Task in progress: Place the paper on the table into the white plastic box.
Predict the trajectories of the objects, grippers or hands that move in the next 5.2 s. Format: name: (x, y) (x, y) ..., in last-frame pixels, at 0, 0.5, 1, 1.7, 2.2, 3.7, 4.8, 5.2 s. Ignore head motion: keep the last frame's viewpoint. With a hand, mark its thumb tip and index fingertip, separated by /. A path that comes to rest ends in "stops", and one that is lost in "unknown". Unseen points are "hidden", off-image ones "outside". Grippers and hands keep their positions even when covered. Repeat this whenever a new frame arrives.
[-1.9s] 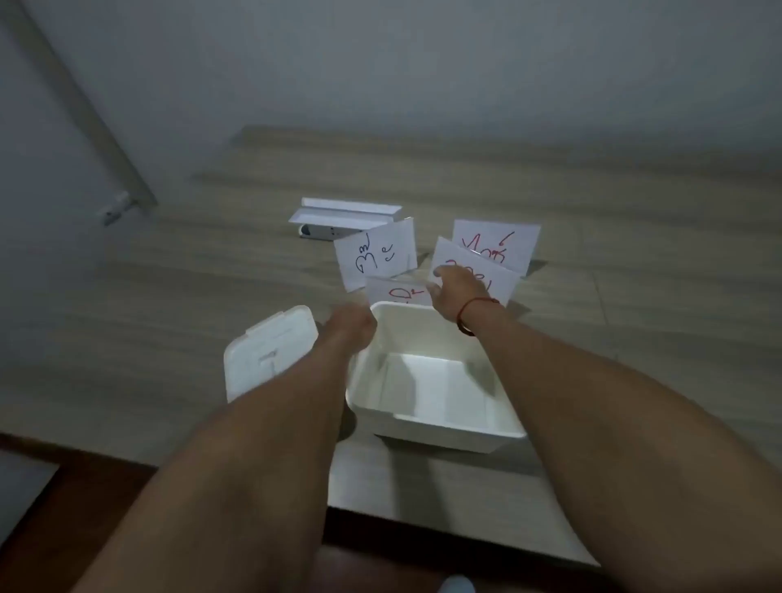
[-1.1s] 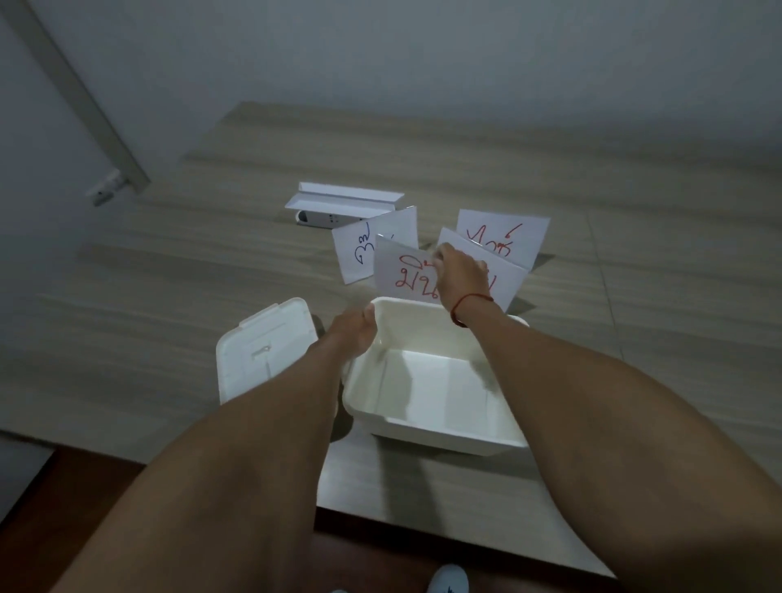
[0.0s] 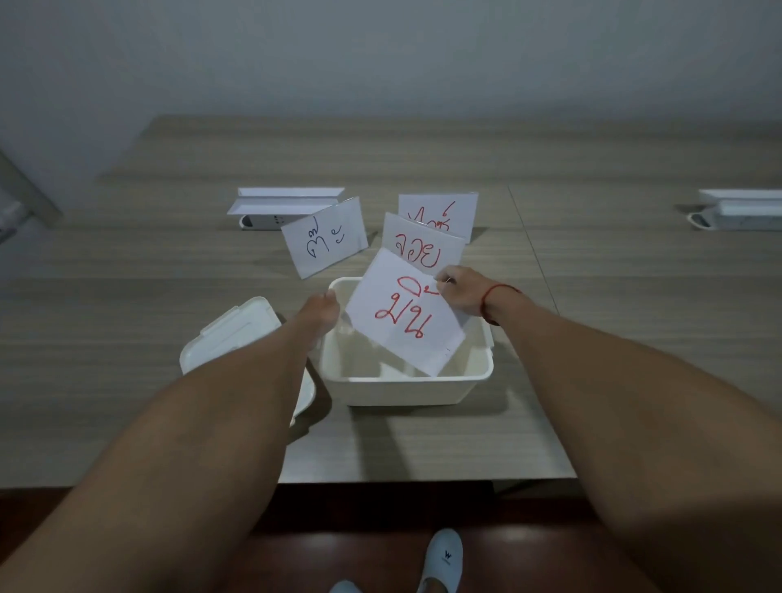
white plastic box: (407, 348) (401, 339) (404, 306) (401, 288) (401, 295) (354, 274) (369, 286) (365, 281)
paper card with red writing จอย: (422, 247) (422, 247) (422, 247) (401, 220) (413, 213) hidden hidden hidden
paper card with blue writing: (325, 237) (325, 237) (325, 237) (325, 237) (325, 237) (317, 238) (365, 250) (364, 304)
left hand: (329, 291)/(331, 306) (331, 287)/(328, 299) (329, 263)/(333, 276) (334, 247)/(334, 271) (332, 256)/(332, 277) (283, 254)/(288, 274) (297, 271)/(301, 265) (297, 257)/(296, 264)
right hand: (442, 286)/(433, 293) (410, 371)/(405, 372) (427, 238)/(432, 237) (427, 216)/(422, 213) (433, 183)/(431, 191) (337, 219)/(331, 213) (373, 214)/(369, 221) (364, 297)/(370, 304)

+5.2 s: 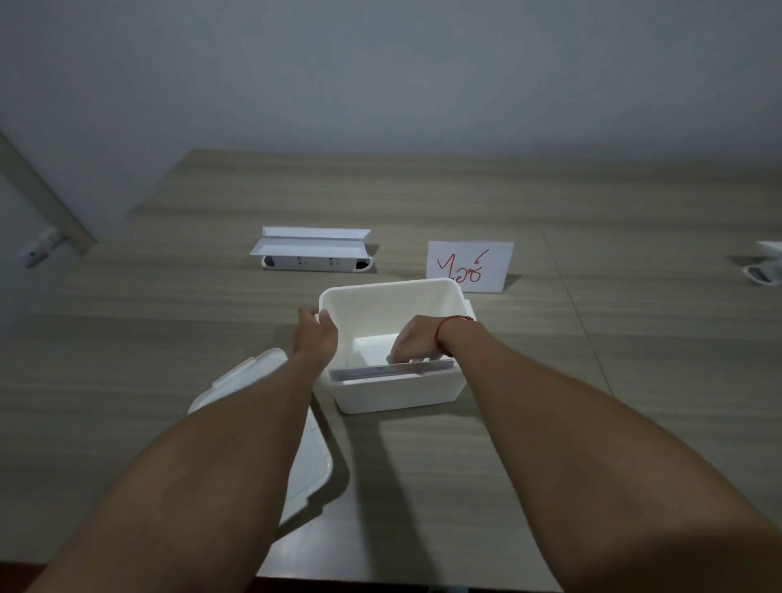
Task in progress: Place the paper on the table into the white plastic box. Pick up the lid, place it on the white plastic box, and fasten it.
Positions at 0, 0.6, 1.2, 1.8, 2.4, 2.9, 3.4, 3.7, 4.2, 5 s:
white plastic box: (395, 345) (448, 296) (461, 271) (453, 289) (441, 306) (414, 319) stops
white plastic lid with handle: (259, 428) (259, 428) (259, 428) (259, 428) (259, 428) (259, 428) (259, 428) (256, 444) (228, 308) (256, 240)
paper card with red writing ไอซ์: (469, 265) (469, 265) (471, 261) (472, 213) (432, 312) (426, 328) hidden hidden hidden hidden
left hand: (320, 311)/(318, 316) (364, 281)/(367, 290) (370, 273)/(371, 283) (371, 286)/(364, 278) (368, 294)/(365, 300) (349, 292)/(352, 308) (195, 364)/(187, 385) (213, 433)/(199, 450) (215, 326)/(196, 312) (222, 298)/(236, 271)
right hand: (392, 362)/(397, 367) (460, 257)/(461, 250) (468, 250)/(465, 245) (473, 181)/(463, 175) (436, 287)/(429, 293) (413, 284)/(422, 299) (269, 328)/(285, 321) (296, 401)/(298, 403) (288, 259)/(283, 258) (294, 196)/(325, 206)

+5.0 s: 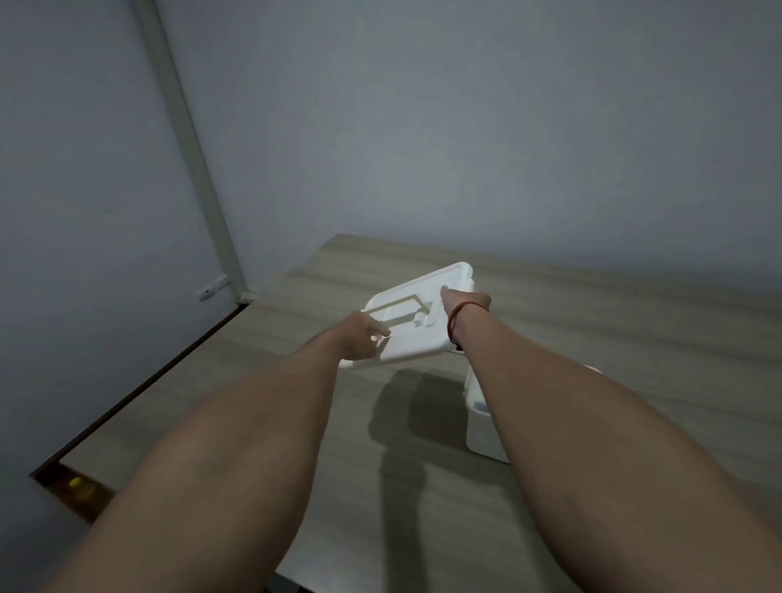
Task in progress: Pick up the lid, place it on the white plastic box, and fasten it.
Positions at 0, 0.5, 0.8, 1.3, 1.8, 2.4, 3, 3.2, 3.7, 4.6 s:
white plastic box: (495, 416) (495, 416) (495, 416) (495, 416) (495, 416) (495, 416) (553, 402) (554, 400) (547, 370) (548, 389)
white plastic lid with handle: (409, 315) (502, 338) (544, 372) (534, 389) (532, 396) (532, 395) (533, 395) (532, 396) (525, 366) (531, 358)
left hand: (373, 352)/(383, 334) (436, 319)/(422, 331) (484, 344)/(467, 351) (481, 357)/(465, 365) (479, 363)/(461, 373) (480, 363)/(458, 374) (477, 363)/(469, 376) (476, 363)/(470, 375) (473, 339)/(468, 351) (501, 392)/(486, 383)
right hand: (440, 290)/(457, 298) (556, 308)/(574, 332) (608, 352)/(627, 369) (598, 377)/(611, 394) (597, 383)/(608, 400) (596, 385)/(611, 416) (605, 391)/(610, 409) (605, 393)/(607, 402) (592, 364)/(597, 371) (558, 400)/(565, 402)

